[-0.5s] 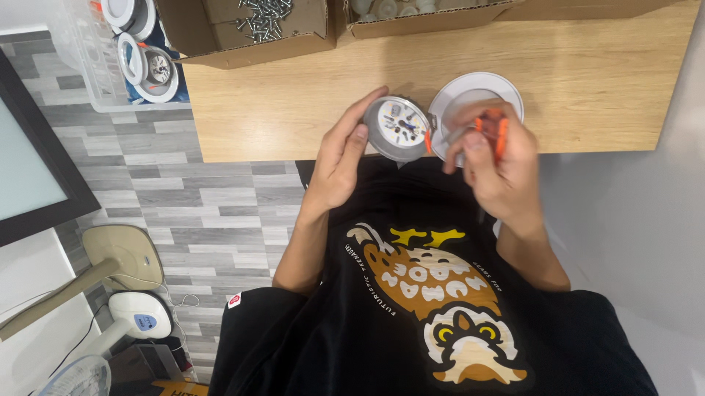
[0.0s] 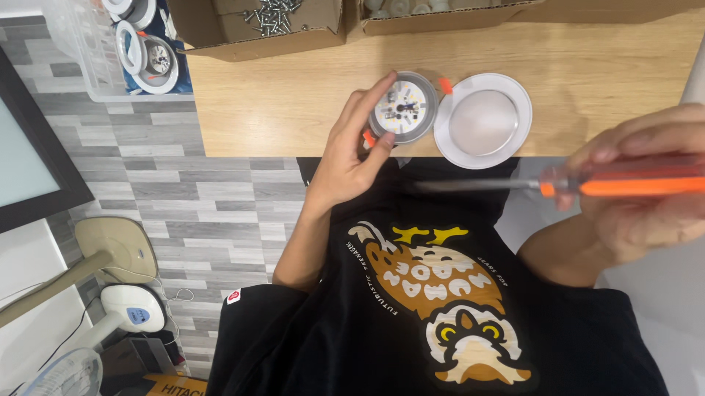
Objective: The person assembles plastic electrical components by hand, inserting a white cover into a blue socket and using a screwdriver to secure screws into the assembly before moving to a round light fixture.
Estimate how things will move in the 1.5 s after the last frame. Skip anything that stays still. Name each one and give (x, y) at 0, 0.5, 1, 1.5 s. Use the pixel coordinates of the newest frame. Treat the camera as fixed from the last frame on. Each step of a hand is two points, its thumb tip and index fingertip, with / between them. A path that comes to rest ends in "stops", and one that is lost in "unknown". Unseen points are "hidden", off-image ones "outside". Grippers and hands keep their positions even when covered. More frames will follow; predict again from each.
orange-handled screwdriver: (584, 184) (558, 134) (560, 117) (578, 119)
right hand: outside/(611, 151) (646, 175)/(610, 111) (687, 147)/(627, 98) outside/(652, 95)

